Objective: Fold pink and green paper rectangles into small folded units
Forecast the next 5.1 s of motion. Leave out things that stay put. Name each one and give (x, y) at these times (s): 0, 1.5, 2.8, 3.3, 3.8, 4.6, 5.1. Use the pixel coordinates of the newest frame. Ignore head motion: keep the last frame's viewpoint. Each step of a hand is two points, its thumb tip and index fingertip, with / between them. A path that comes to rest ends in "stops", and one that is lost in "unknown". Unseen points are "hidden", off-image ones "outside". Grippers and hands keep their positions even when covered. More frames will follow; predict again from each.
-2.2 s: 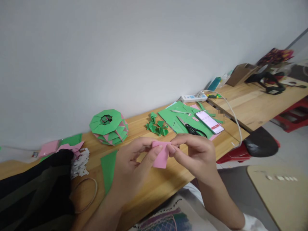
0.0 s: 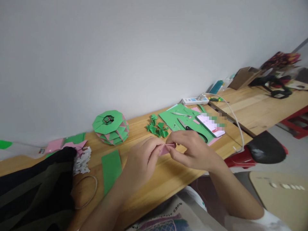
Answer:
pink paper rectangle: (166, 149) (171, 164) (146, 125) (143, 117) (148, 115) (146, 116) (145, 119)
left hand: (160, 145)/(165, 152) (168, 158)/(169, 160) (145, 119)/(146, 116) (144, 121)/(142, 110) (150, 123)/(147, 111) (136, 118)/(136, 109) (154, 128)/(143, 115)
right hand: (169, 148)/(168, 153) (176, 155)/(186, 159) (147, 113)/(147, 118) (143, 116)/(146, 120) (145, 117)/(150, 118) (153, 109)/(156, 113) (148, 119)/(152, 120)

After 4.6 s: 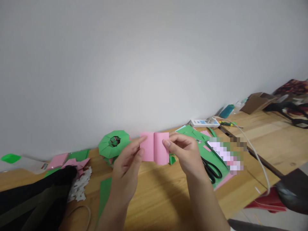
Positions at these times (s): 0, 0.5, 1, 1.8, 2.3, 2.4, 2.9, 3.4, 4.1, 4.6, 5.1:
pink paper rectangle: (154, 148) (154, 152) (156, 157) (153, 162) (163, 171) (161, 167) (156, 169) (156, 173) (159, 171) (162, 167) (163, 162)
left hand: (143, 149)/(144, 136) (163, 163)/(151, 144) (147, 155)/(151, 152) (141, 152)/(144, 152) (150, 159)/(153, 152) (156, 165)/(156, 155) (153, 159)/(150, 151) (150, 158)/(154, 150) (152, 159)/(157, 153) (152, 160)/(157, 155) (151, 157)/(151, 155)
right hand: (163, 141)/(165, 146) (156, 153)/(161, 154) (165, 152)/(168, 156) (157, 150)/(156, 152) (161, 148)/(160, 147) (161, 149)/(160, 148) (162, 149)/(157, 144) (159, 155)/(156, 153) (164, 155)/(158, 151) (166, 154)/(160, 153) (178, 139)/(168, 138)

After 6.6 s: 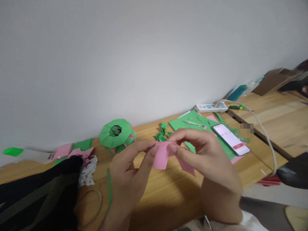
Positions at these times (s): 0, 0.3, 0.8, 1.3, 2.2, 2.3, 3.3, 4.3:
pink paper rectangle: (169, 155) (168, 154) (172, 168) (171, 163) (170, 157) (169, 154) (148, 137) (153, 136)
left hand: (154, 147)/(156, 145) (152, 146)/(157, 145) (157, 146)/(161, 148) (156, 142)/(161, 144) (148, 137)/(150, 139) (147, 137)/(150, 139) (136, 130)/(133, 123) (152, 143)/(150, 131)
right hand: (167, 145)/(166, 148) (166, 145)/(166, 149) (164, 144)/(162, 141) (163, 138)/(162, 140) (167, 129)/(168, 131) (164, 132)/(165, 133) (195, 132)/(163, 123) (160, 134)/(162, 137)

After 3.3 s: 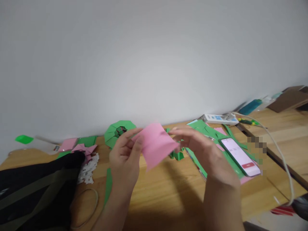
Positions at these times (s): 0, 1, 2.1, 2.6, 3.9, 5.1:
pink paper rectangle: (155, 145) (160, 144) (166, 137) (165, 144) (169, 140) (171, 153)
left hand: (144, 135)/(141, 128) (158, 151)/(158, 139) (158, 146)/(153, 133) (166, 152)/(167, 153) (161, 149)/(159, 159) (161, 148)/(163, 152)
right hand: (210, 149)/(172, 133) (167, 143)/(169, 146) (171, 141)/(167, 145) (163, 152)/(166, 155) (178, 141)/(181, 151) (176, 139)/(170, 146)

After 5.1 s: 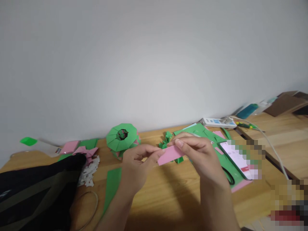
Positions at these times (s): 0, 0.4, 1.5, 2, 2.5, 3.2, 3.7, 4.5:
pink paper rectangle: (170, 154) (162, 144) (164, 140) (171, 144) (164, 147) (160, 146) (169, 148) (167, 156)
left hand: (161, 150)/(163, 153) (155, 143)/(158, 137) (156, 148)/(158, 138) (167, 166)/(165, 142) (155, 151)/(154, 135) (152, 145)/(151, 139) (162, 158)/(163, 151) (159, 152)/(157, 144)
right hand: (175, 141)/(169, 148) (172, 144)/(169, 149) (175, 138)/(171, 134) (173, 151)/(170, 135) (169, 156)/(170, 127) (163, 151)/(170, 124) (171, 148)/(168, 143) (166, 156)/(168, 156)

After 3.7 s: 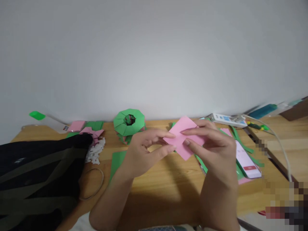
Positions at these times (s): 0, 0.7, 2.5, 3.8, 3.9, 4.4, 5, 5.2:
pink paper rectangle: (184, 138) (182, 146) (182, 151) (181, 153) (182, 152) (182, 153) (180, 147) (181, 148)
left hand: (175, 147)/(178, 140) (173, 141)/(172, 132) (175, 145)/(177, 139) (173, 142)/(175, 140) (174, 142)/(175, 141) (169, 132)/(175, 141) (171, 139)/(175, 143) (171, 140)/(177, 144)
right hand: (184, 139)/(184, 133) (180, 146)/(183, 146) (183, 146)/(190, 141) (181, 142)/(188, 125) (182, 142)/(189, 125) (180, 140)/(186, 126) (173, 144)/(176, 143) (173, 145)/(173, 145)

